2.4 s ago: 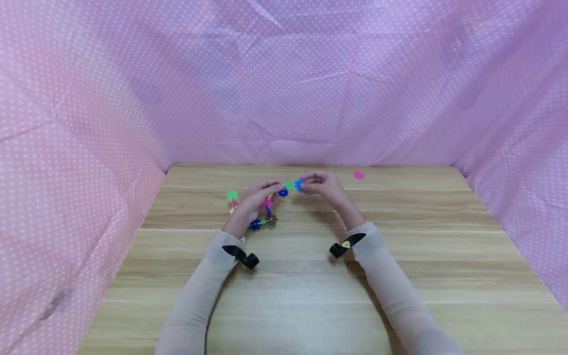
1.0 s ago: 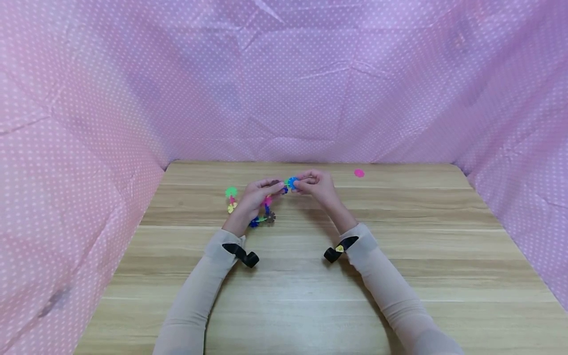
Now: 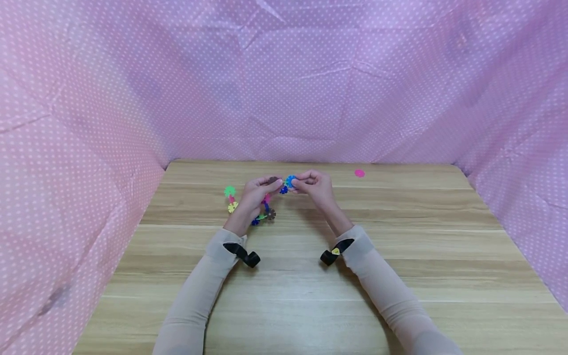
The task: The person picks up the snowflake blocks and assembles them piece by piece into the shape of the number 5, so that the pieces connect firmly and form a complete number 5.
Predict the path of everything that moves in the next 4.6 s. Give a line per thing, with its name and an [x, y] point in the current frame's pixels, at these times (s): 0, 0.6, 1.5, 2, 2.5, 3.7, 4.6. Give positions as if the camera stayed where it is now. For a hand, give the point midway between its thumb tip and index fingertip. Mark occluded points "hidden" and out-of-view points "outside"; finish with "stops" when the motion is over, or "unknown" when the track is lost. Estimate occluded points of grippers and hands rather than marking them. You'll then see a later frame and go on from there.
multicolored snowflake block chain: [270, 211] [269, 213] [266, 219] [262, 217] stops
light blue snowflake block: [291, 181] [289, 182] [284, 183] [280, 182] stops

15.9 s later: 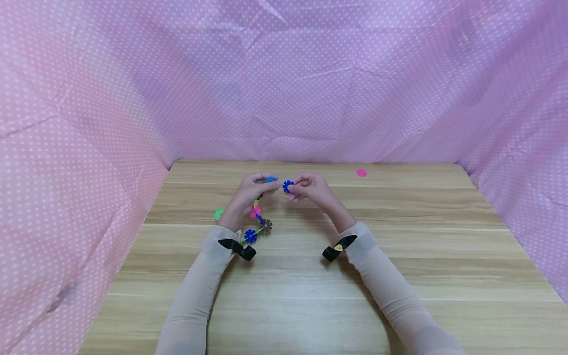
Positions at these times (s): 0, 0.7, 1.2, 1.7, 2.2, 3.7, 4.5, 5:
multicolored snowflake block chain: [264, 223] [265, 224] [266, 223] [269, 223] [280, 226] [273, 223] stops
green snowflake block: hidden hidden hidden hidden [267, 194] [254, 196] [254, 196] hidden
light blue snowflake block: [271, 180] [273, 181] [273, 181] [273, 180] [272, 189] [258, 190] stops
dark blue snowflake block: [288, 186] [290, 188] [290, 188] [290, 183] [286, 180] [274, 179] stops
right hand: [287, 188] [290, 190] [288, 190] [288, 182] [283, 177] [276, 184] [278, 188] [282, 189]

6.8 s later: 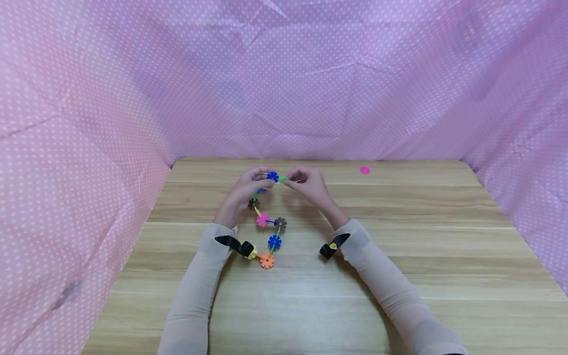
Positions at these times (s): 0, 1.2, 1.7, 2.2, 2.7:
right hand: [283, 181] [284, 181] [281, 182] [281, 180] [330, 158]

